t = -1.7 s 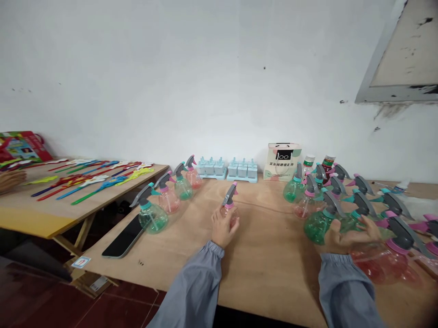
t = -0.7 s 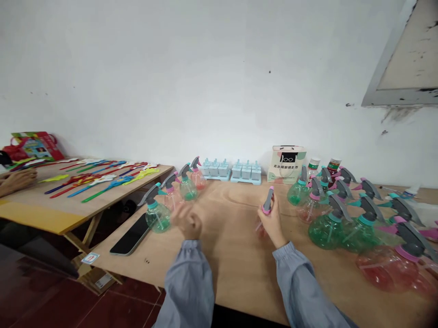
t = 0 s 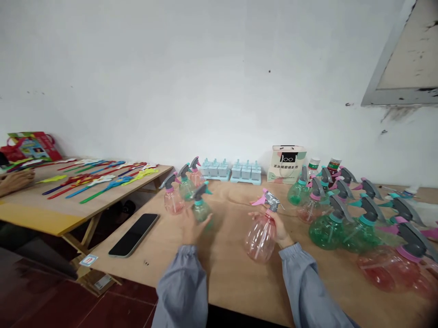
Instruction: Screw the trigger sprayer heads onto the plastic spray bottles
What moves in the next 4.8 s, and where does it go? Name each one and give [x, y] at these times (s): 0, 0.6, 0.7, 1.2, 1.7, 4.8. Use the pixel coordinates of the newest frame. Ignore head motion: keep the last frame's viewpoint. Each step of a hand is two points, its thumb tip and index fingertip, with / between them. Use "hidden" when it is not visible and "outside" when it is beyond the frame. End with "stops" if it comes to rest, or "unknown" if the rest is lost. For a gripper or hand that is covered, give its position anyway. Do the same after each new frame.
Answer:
pink spray bottle: [262, 233] [257, 236] [259, 238] [257, 241] [258, 237] [351, 260]
green spray bottle: [200, 209] [227, 205] [227, 205] [227, 204] [227, 205] [261, 237]
pink spray bottle: [173, 199] [173, 199] [173, 199] [173, 199] [173, 199] [223, 205]
right hand: [265, 209]/[255, 203] [262, 211]/[258, 211] [262, 212]/[257, 210] [261, 216]/[255, 212] [266, 211]/[262, 209] [261, 210]/[255, 202]

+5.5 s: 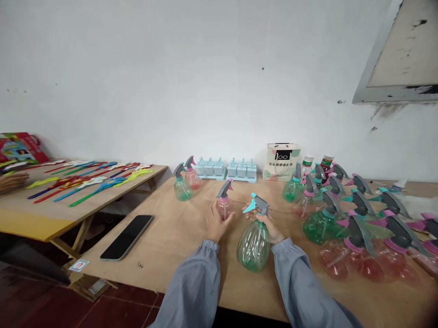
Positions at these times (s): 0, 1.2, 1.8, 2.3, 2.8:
green spray bottle: [255, 241] [253, 239] [271, 216] [266, 213] [271, 203]
right hand: [255, 215]/[250, 209] [255, 215]/[250, 208] [266, 201]/[269, 201] [265, 210]/[271, 203] [264, 207]/[279, 202]

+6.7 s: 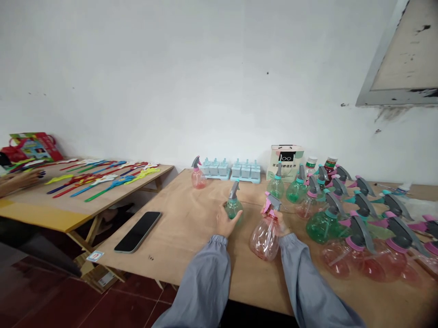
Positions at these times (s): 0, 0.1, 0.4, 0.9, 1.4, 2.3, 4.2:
pink spray bottle: hidden [265, 235] [264, 231] [264, 223] [288, 211] [283, 200] [280, 197]
green spray bottle: [233, 206] [232, 206] [232, 205] [233, 206] [233, 205] [234, 207] [258, 219]

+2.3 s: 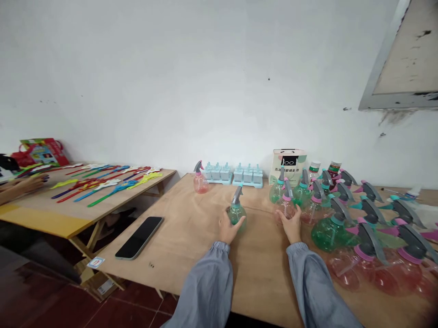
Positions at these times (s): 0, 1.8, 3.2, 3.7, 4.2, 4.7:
green spray bottle: [236, 212] [261, 228] [264, 246] [264, 248] [265, 245] [280, 238]
pink spray bottle: [201, 181] hidden [232, 213] stops
right hand: [278, 210]/[295, 203] [253, 215]/[254, 200] [266, 218]/[261, 212] [267, 219]/[262, 213] [269, 218]/[267, 217] unknown

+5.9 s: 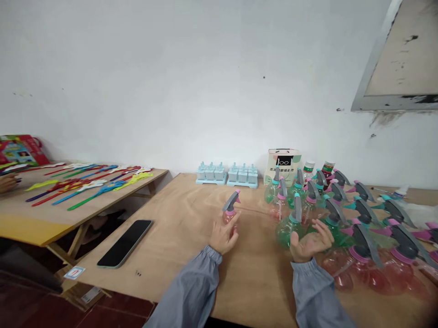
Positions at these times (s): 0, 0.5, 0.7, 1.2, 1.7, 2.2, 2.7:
pink spray bottle: [229, 218] [246, 227] [246, 230] [247, 230] [238, 232] [235, 237] [238, 240]
left hand: [235, 230]/[239, 213] [245, 242]/[252, 229] [241, 238]/[234, 222] [253, 220]/[243, 195] [244, 221]/[242, 206] [230, 209]/[234, 203] [235, 214]/[234, 212]
right hand: [287, 229]/[310, 225] [246, 223]/[256, 204] [247, 233]/[257, 211] [290, 242]/[306, 245] [285, 229]/[303, 221] [283, 229]/[301, 218] [282, 231]/[299, 220]

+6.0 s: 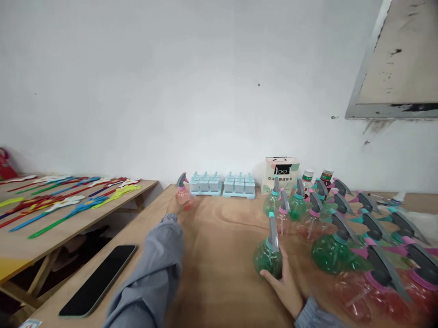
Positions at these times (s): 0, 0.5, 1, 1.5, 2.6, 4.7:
green spray bottle: [268, 254] [260, 252] [241, 253] [244, 269] [249, 283] hidden
right hand: [264, 266]/[276, 243] [261, 266]/[268, 241] [268, 250]/[281, 230] [273, 226]/[293, 216] [272, 229]/[290, 218] [269, 234]/[289, 219]

